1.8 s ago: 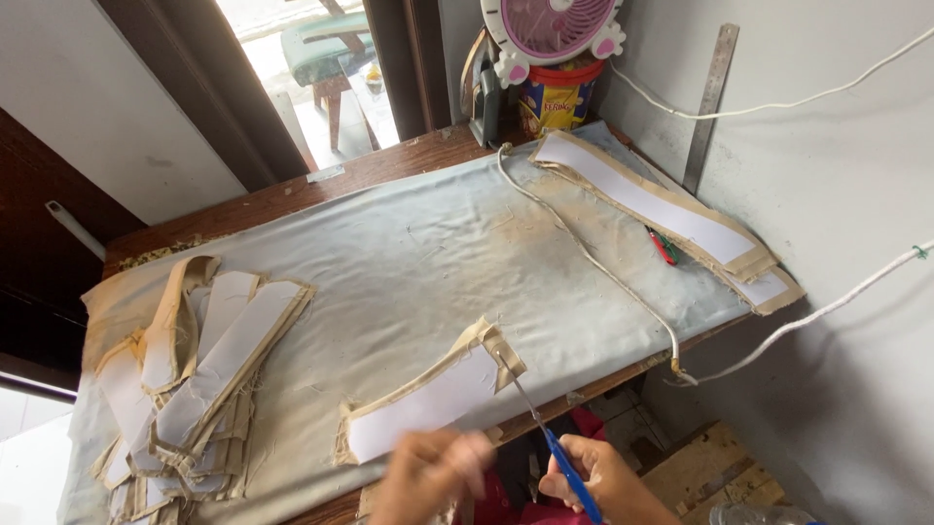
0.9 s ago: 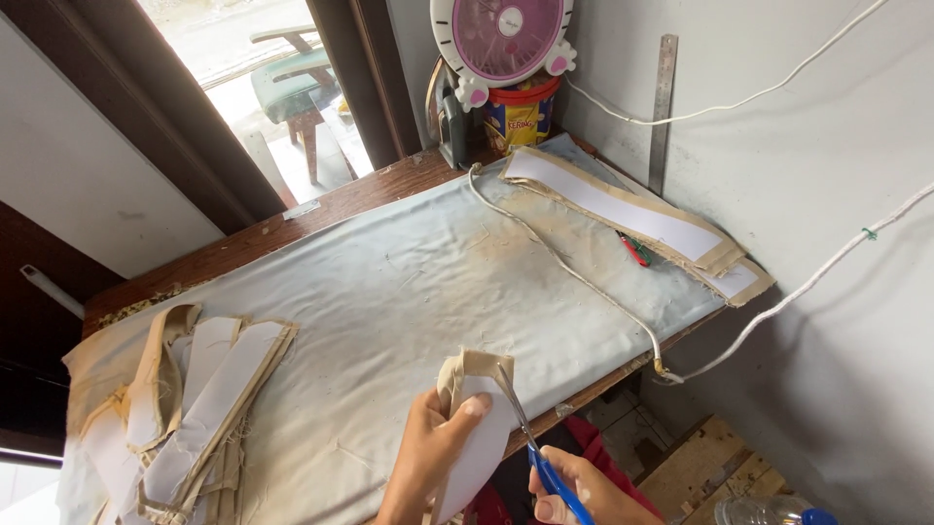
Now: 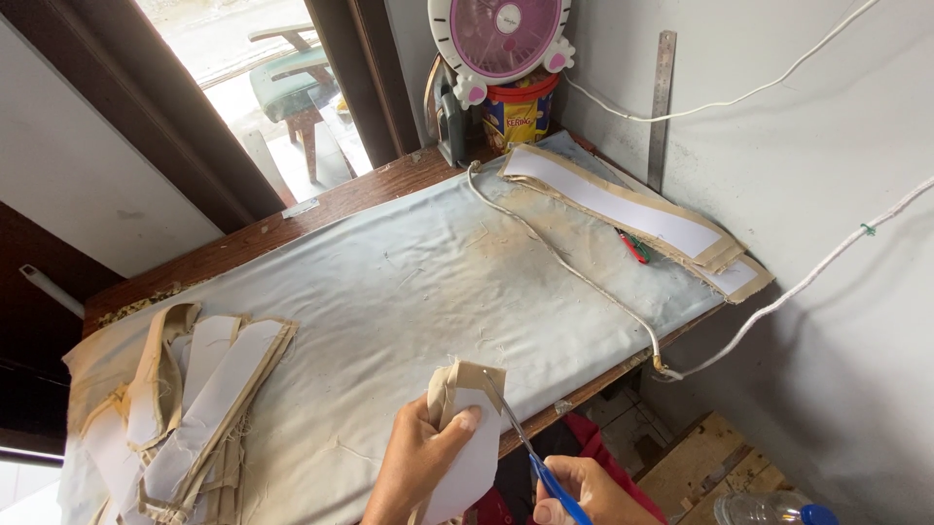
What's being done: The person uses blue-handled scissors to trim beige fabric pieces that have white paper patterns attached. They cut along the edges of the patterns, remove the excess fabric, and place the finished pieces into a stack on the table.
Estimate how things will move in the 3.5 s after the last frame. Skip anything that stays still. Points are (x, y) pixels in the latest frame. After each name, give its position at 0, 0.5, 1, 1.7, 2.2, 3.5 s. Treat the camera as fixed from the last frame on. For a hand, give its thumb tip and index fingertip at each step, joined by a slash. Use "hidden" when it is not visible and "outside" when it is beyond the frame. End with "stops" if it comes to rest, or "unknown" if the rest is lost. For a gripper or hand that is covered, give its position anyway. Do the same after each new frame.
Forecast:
blue-handled scissors: (534, 458) (540, 466) (540, 475) (537, 477) stops
beige fabric strip with white pattern: (464, 445) (454, 445) (449, 470) (445, 474) (456, 477) (455, 484)
left hand: (473, 414)/(483, 418) (463, 402)/(468, 409) (479, 422)/(478, 437) (458, 410)/(465, 437) (472, 421)/(450, 455) (472, 429)/(463, 453)
right hand: (526, 492)/(545, 502) (533, 496)/(562, 508) (531, 508)/(549, 516) (532, 517)/(562, 518) (529, 516)/(552, 520) (528, 519)/(564, 524)

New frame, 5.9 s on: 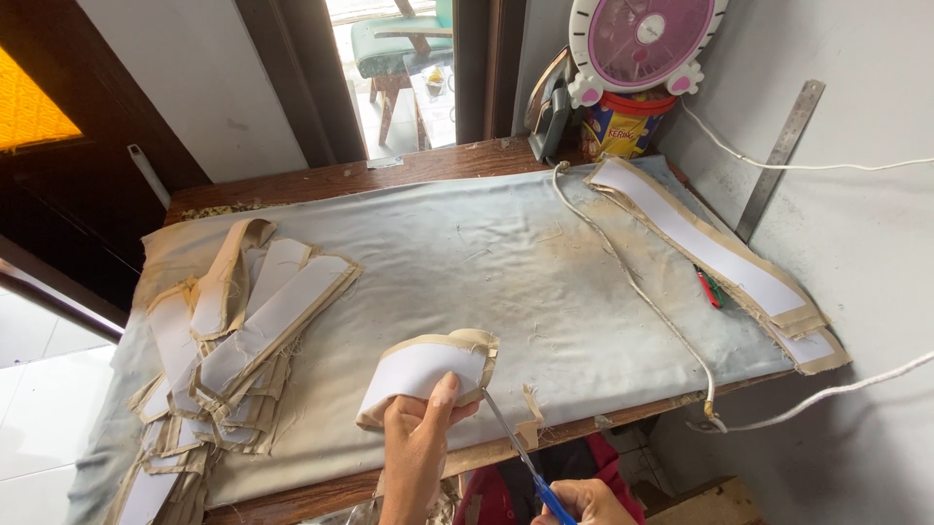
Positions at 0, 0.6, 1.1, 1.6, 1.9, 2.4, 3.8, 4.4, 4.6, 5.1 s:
blue-handled scissors: hidden (572, 457) (609, 464) (619, 378) (542, 347) (516, 330) (538, 487) stops
beige fabric strip with white pattern: (426, 373) (457, 340) (468, 350) (508, 358) (487, 367) (512, 428) (427, 395) (432, 401) stops
left hand: (454, 376)/(472, 406) (499, 365)/(500, 344) (445, 329)/(447, 322) (501, 364)/(506, 351) (505, 395)/(510, 374) (494, 454)/(525, 422) (467, 377)/(468, 361) (487, 387)/(481, 373) (488, 389)/(480, 375) (492, 394)/(484, 379)

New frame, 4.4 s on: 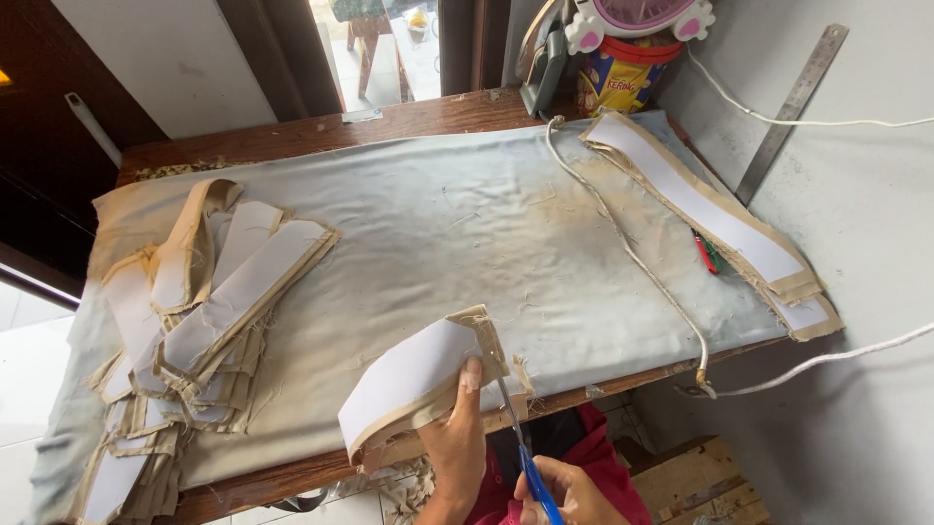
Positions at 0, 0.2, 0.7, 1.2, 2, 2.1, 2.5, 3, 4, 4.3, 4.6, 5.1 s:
beige fabric strip with white pattern: (417, 379) (418, 380) (419, 383) (419, 384) (421, 391) (422, 392) (418, 398) (421, 397) stops
left hand: (476, 364)/(470, 349) (477, 367)/(469, 350) (481, 372)/(474, 355) (482, 371)/(474, 352) (488, 380)/(480, 362) (492, 383)/(482, 363) (489, 387)/(477, 365) (490, 386)/(481, 367) (480, 408)/(486, 392) (475, 405)/(481, 401) (475, 405)/(471, 378) (471, 406)/(472, 380)
right hand: (514, 508)/(521, 498) (510, 507)/(522, 499) (510, 500)/(524, 495) (512, 488)/(531, 499) (510, 482)/(530, 499) (509, 482)/(526, 494) (508, 478)/(528, 489) (512, 476)/(526, 482) (511, 486)/(533, 491) (512, 485)/(541, 494) (515, 488)/(547, 493) (517, 495)/(547, 492)

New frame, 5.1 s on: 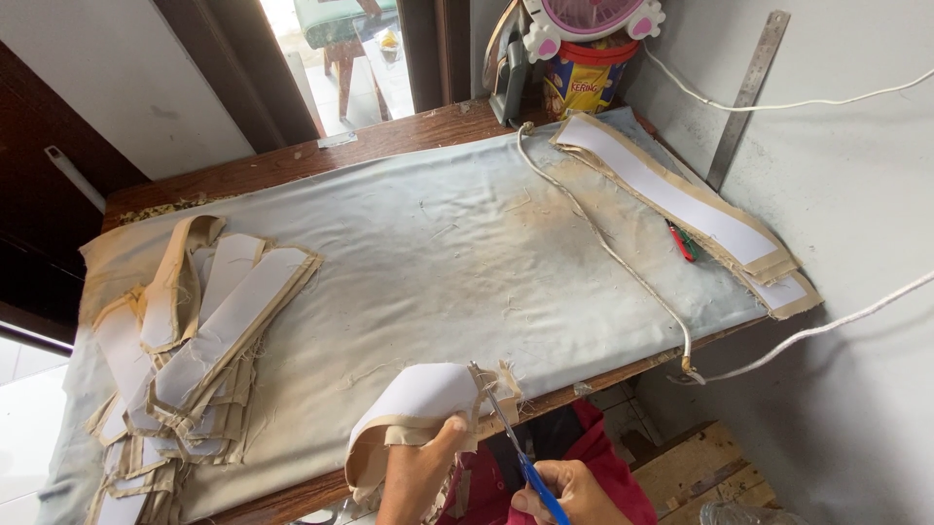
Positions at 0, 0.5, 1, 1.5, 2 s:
blue-handled scissors: (525, 462) (525, 446) (532, 429) (549, 425) (546, 476)
beige fabric strip with white pattern: (414, 408) (413, 404) (412, 402) (412, 402) (354, 408)
left hand: (459, 417)/(460, 392) (457, 412)/(449, 382) (456, 411)/(453, 389) (458, 417)/(442, 390) (391, 419)/(374, 398)
right hand: (515, 501)/(545, 495) (506, 495)/(524, 482) (518, 469)/(548, 452) (534, 456)/(549, 466) (553, 505)/(579, 500)

